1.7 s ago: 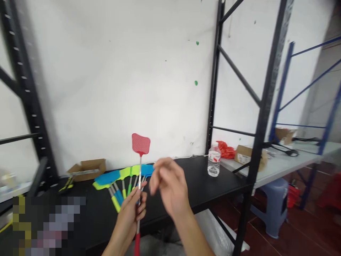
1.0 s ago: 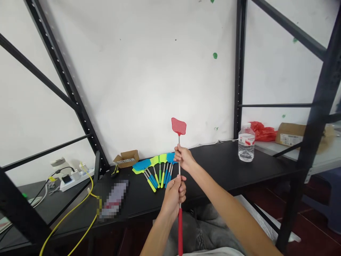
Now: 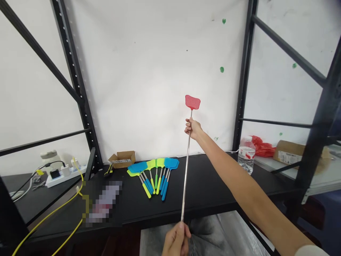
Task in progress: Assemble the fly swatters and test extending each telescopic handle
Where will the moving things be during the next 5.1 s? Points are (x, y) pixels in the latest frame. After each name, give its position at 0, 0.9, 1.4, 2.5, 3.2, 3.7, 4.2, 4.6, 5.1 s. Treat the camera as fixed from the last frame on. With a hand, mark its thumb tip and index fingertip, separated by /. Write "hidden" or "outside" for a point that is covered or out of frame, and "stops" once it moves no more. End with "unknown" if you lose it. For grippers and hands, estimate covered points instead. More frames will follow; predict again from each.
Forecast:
red fly swatter: (186, 169) (180, 165) (185, 156) (175, 162) (169, 173) (169, 187) (176, 189) (165, 211) (176, 202)
left hand: (183, 223)/(191, 240) (183, 219)/(189, 237) (180, 225)/(188, 227) (174, 217)/(182, 224) (170, 213)/(175, 227) (169, 211)/(177, 222) (175, 218)/(183, 236) (167, 206)/(173, 218) (174, 210)/(182, 215)
right hand: (190, 118)/(187, 120) (180, 123)/(180, 126) (190, 115)/(188, 118) (177, 148)/(176, 158) (167, 177)/(166, 190) (178, 162)/(170, 162) (185, 130)/(183, 131) (166, 175)/(162, 179) (178, 188)/(174, 193)

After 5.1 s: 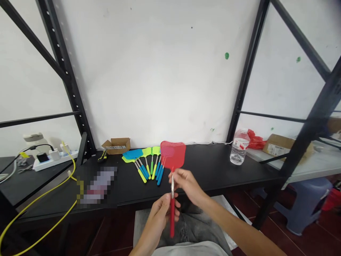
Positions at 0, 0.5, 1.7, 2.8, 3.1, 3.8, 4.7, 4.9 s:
red fly swatter: (173, 186) (216, 161) stops
blue fly swatter: (162, 169) (162, 169) (168, 171) (189, 184) (221, 186) (202, 187) (182, 187) (188, 184)
left hand: (170, 193)/(177, 198) (175, 201)/(181, 201) (172, 200)/(177, 201) (172, 195)/(174, 215) (184, 211)/(183, 233) (173, 201)/(174, 222) (168, 196)/(171, 216) (175, 200)/(172, 218)
right hand: (175, 173)/(171, 178) (211, 156)/(213, 157) (173, 161)/(177, 163) (177, 169)/(173, 177) (201, 160)/(197, 169) (184, 168)/(179, 172) (174, 175)/(169, 179) (179, 173)/(174, 176)

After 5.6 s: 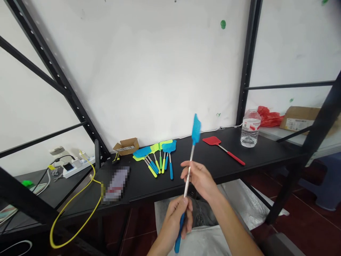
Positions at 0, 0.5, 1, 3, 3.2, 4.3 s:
blue fly swatter: (188, 178) (195, 179) (179, 173) (202, 144) (187, 136) (158, 160)
left hand: (187, 196)/(192, 209) (192, 195)/(197, 212) (177, 188)/(186, 196) (203, 191)/(206, 200) (180, 192)/(177, 204) (169, 187)/(174, 198)
right hand: (192, 163)/(184, 166) (196, 159)/(192, 164) (177, 175)/(172, 186) (204, 83)/(200, 87) (203, 78)/(200, 86) (161, 162)/(160, 174)

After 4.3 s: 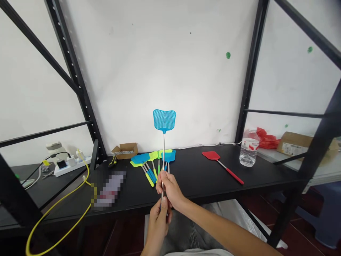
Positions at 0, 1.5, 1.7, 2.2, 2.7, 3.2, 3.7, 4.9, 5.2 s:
blue fly swatter: (163, 167) (161, 183) (168, 173) (213, 161) (216, 162) (220, 159) stops
blue fly swatter: (169, 166) (169, 166) (169, 166) (169, 166) (169, 166) (169, 166) (172, 173) (171, 193) (171, 192)
left hand: (167, 198)/(171, 211) (166, 196)/(171, 208) (172, 200)/(178, 207) (187, 215)/(190, 221) (186, 217)/(189, 222) (187, 218)/(190, 224) (184, 214)/(187, 218) (173, 201)/(176, 212) (172, 199)/(174, 211)
right hand: (163, 170)/(160, 182) (164, 186)/(162, 193) (170, 178)/(168, 184) (213, 163)/(212, 160) (218, 167)/(216, 161) (192, 165)/(192, 166) (171, 168)/(174, 172) (173, 173)/(169, 178) (173, 171)/(170, 176)

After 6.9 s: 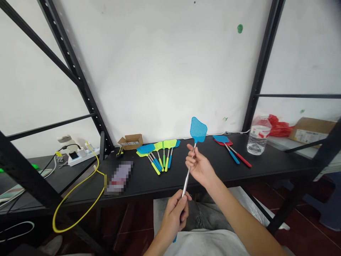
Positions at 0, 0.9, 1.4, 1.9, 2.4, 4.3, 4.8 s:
blue fly swatter: (188, 176) (180, 172) (190, 173) (182, 169) (195, 167) (206, 141) (209, 137)
left hand: (186, 196)/(189, 201) (179, 189)/(185, 198) (188, 192)/(192, 207) (181, 191)/(186, 205) (192, 196)/(196, 214) unknown
right hand: (194, 148)/(191, 147) (179, 159)/(173, 167) (194, 135)/(194, 141) (185, 152)/(178, 159) (200, 124)/(198, 131) (219, 83)/(217, 95) (226, 81)/(223, 95)

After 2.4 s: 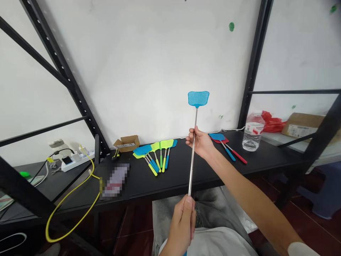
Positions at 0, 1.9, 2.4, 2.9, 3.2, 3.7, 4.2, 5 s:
blue fly swatter: (192, 167) (203, 140) (204, 136) (198, 144) (184, 154) (180, 160) (193, 156) (179, 165)
right hand: (195, 123)/(193, 130) (213, 81)/(211, 93) (219, 79)/(216, 93) (203, 102)/(202, 116) (188, 125)/(187, 140) (180, 140)/(176, 148) (209, 92)/(204, 96) (181, 177)/(177, 184)

